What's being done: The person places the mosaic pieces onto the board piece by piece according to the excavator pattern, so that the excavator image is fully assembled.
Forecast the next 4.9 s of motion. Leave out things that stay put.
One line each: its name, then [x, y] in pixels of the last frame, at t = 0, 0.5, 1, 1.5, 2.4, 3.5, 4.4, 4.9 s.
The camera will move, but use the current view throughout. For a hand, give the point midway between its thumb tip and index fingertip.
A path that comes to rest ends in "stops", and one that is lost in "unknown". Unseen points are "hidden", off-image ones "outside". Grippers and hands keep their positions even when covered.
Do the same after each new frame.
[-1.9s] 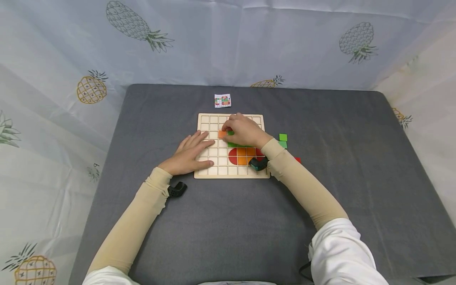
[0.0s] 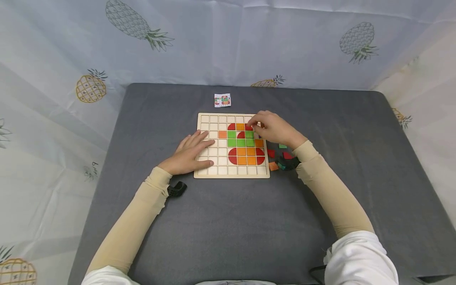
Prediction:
light green square tile: [283, 137] [283, 137] [283, 137] [283, 136] [284, 136] [218, 127] [211, 135] [213, 134]
right hand: [250, 127] [278, 134] [284, 136] [284, 137] [285, 137] [217, 124] [211, 131] [230, 118]

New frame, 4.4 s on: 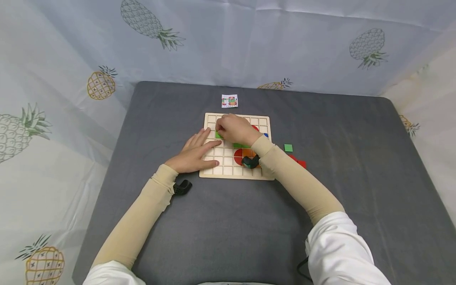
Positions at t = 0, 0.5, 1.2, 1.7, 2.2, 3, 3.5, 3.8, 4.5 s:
red quarter-circle tile: [278, 155] [278, 155] [278, 155] [277, 155] [279, 153] [281, 150] [233, 122] [210, 127] [209, 133]
right hand: [218, 131] [238, 118] [283, 142] [278, 156] [280, 152] [281, 152] [231, 125] [208, 128] [207, 136]

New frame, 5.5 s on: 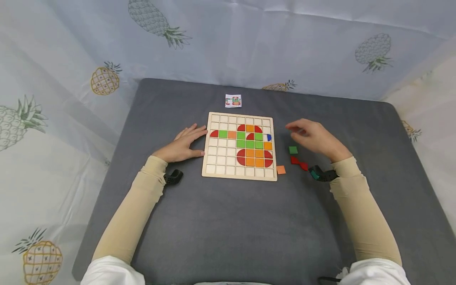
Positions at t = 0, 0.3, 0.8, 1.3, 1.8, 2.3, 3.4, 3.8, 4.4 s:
green square tile: [293, 150] [293, 150] [292, 149] [291, 138] [241, 126] [214, 137] [213, 142] stops
right hand: [287, 132] [294, 144] [295, 148] [289, 138] [238, 128] [211, 138] [229, 133] [272, 134] [288, 160]

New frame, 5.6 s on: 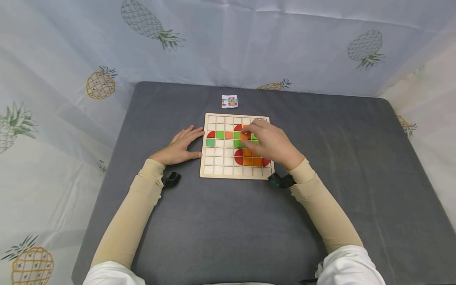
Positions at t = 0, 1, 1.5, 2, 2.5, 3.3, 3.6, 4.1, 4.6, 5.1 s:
orange square tile: [245, 135] [209, 150] stops
red quarter-circle tile: [292, 158] [292, 158] [292, 158] [292, 158] [292, 158] [291, 158] [292, 156] [287, 154] [281, 139] [244, 132]
right hand: [243, 139] [207, 151] [212, 150] [261, 141] [286, 144] [294, 154] [294, 158] [288, 156] [278, 139] [241, 135]

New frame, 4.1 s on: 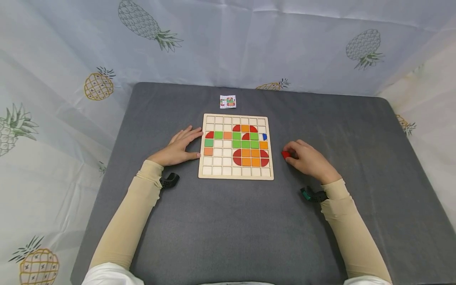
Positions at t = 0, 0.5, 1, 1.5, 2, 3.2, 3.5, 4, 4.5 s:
red quarter-circle tile: [286, 154] [280, 139] [242, 132] [218, 150] [217, 161] stops
right hand: [286, 156] [277, 139] [239, 135] [217, 151] [216, 160] [217, 153] [225, 151] [263, 155] [297, 163]

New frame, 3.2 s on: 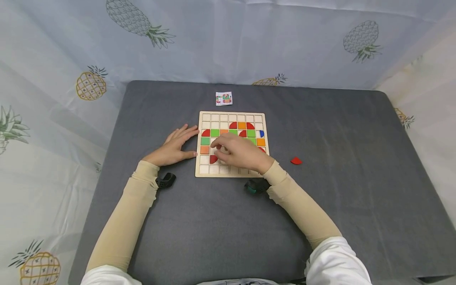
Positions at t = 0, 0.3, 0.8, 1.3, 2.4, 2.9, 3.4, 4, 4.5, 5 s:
red quarter-circle tile: [296, 161] [296, 161] [296, 161] [296, 162] [283, 144] [257, 131] [221, 139] [205, 158] stops
right hand: [212, 152] [220, 149] [260, 152] [294, 160] [284, 148] [256, 134] [222, 141] [203, 155] [204, 158] [204, 162]

